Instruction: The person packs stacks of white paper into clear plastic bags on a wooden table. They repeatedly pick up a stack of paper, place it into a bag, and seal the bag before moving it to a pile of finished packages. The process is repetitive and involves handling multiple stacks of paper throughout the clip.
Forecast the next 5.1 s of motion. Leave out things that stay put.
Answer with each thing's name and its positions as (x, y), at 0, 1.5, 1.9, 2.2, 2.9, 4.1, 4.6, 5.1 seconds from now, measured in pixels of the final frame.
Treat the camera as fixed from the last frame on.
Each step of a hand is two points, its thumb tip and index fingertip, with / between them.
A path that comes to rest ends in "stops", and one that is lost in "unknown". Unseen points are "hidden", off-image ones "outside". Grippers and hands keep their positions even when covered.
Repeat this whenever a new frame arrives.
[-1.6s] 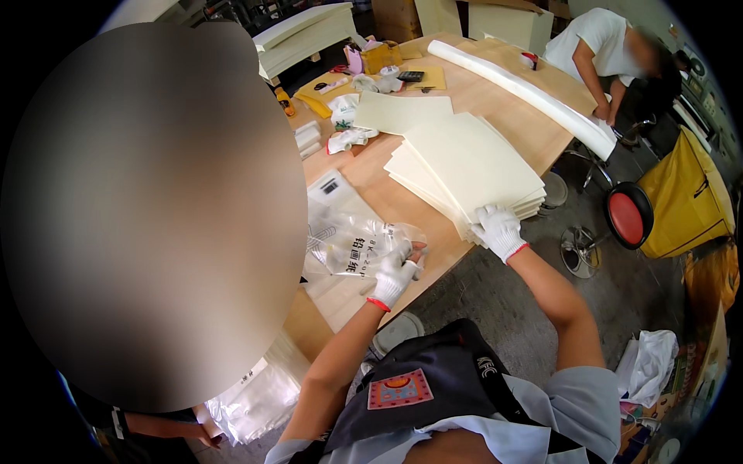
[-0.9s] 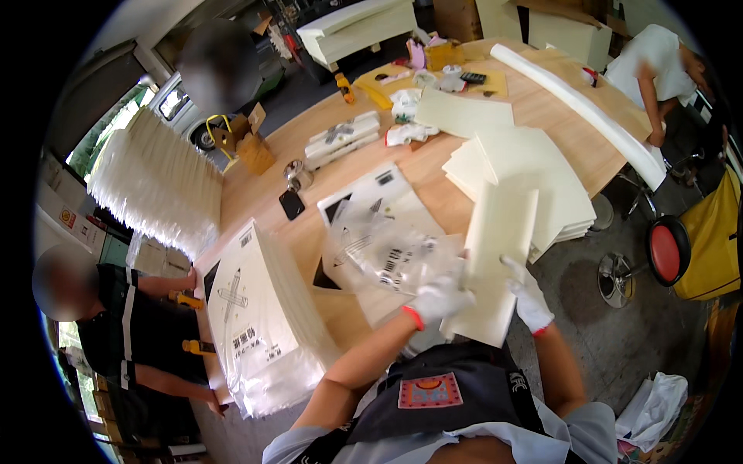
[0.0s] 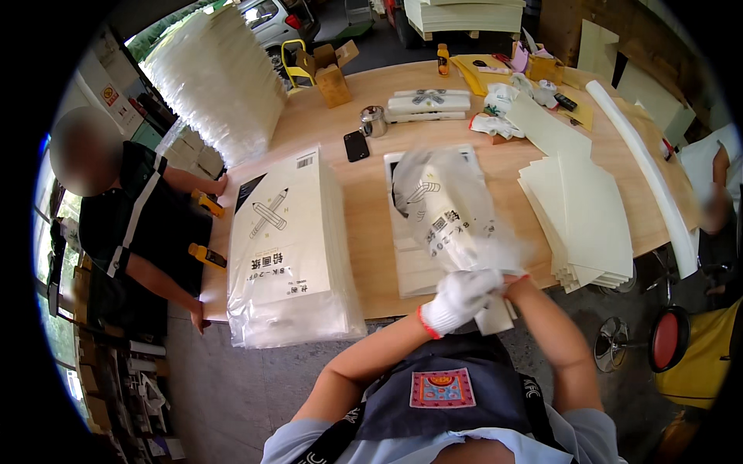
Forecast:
stack of white paper: (456, 241) (441, 256) (275, 204) (273, 223) stops
clear printed plastic bag: (446, 215) (441, 261) (275, 219) (273, 236) (279, 238) stops
stack of white paper: (592, 216) (592, 216) (592, 216) (592, 216) (592, 216) (592, 216) (593, 221) (539, 275)
clear printed plastic bag: hidden (437, 211) (437, 211) (437, 211) (450, 214) (477, 210) (475, 216) (464, 237)
left hand: (483, 295)/(500, 288) (415, 322)/(415, 317) (237, 303)/(232, 291) (238, 308)/(244, 309) (452, 267)/(449, 264) (498, 273)/(508, 266) (528, 256)/(535, 253) (500, 301)/(511, 275)
right hand: (473, 257)/(475, 246) (502, 307)/(495, 308) (367, 264)/(371, 278) (326, 280)/(344, 289) (477, 329)/(475, 336) (488, 273)/(495, 268) (562, 265)/(569, 263) (546, 290)/(542, 282)

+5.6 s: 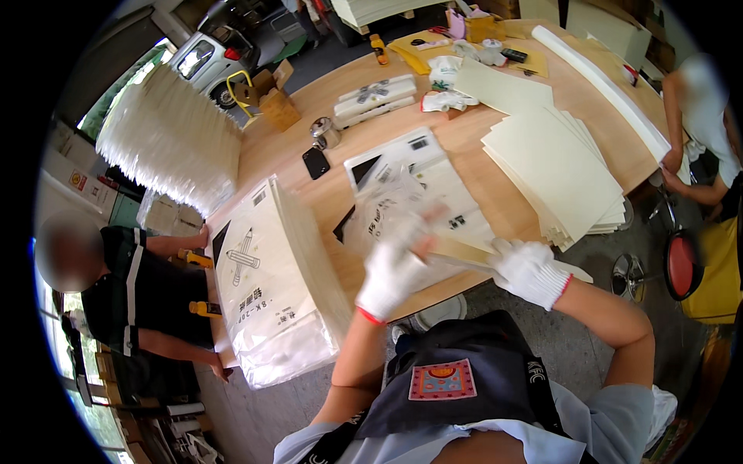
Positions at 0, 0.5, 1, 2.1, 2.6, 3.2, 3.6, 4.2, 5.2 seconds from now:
stack of white paper: (462, 252) (461, 220) (432, 260) (396, 251) (258, 266) (253, 270) stops
clear printed plastic bag: (389, 215) (430, 204) (423, 250) (396, 256) (260, 279) (257, 284) stops
stack of white paper: (557, 169) (557, 169) (557, 169) (557, 169) (557, 169) (557, 169) (557, 169) (557, 169) (536, 210)
clear printed plastic bag: hidden (398, 192) (398, 192) (398, 192) (398, 192) (404, 205) (418, 204) (448, 210) (412, 215)
left hand: (430, 242)/(433, 210) (498, 270)/(513, 261) (430, 313)/(429, 309) (390, 324)/(385, 324) (247, 355)/(254, 358) (443, 258)/(437, 254) (425, 234)/(428, 236) (503, 279)/(520, 264) (515, 238)/(519, 240)
right hand: (498, 270)/(503, 262) (444, 238)/(440, 219) (496, 278)/(505, 274) (464, 293)/(454, 292) (318, 310)/(345, 302) (465, 318)/(474, 318) (444, 243)/(446, 245) (459, 248)/(463, 239) (532, 285)/(538, 263)

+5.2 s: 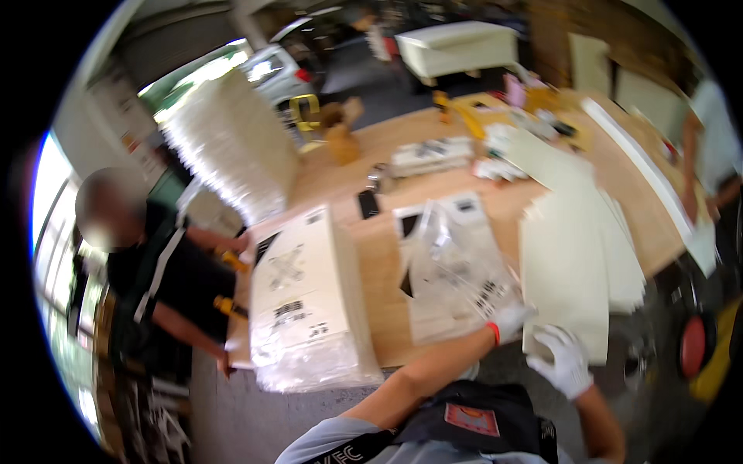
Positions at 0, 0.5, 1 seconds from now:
stack of white paper: (567, 278) (550, 289) (519, 317)
clear printed plastic bag: (455, 267) (448, 273) (406, 284)
left hand: (543, 302)/(546, 305) (535, 339)/(538, 296) (494, 341)/(500, 307)
right hand: (550, 348)/(559, 328) (555, 310)/(556, 300) (537, 315)/(539, 310)

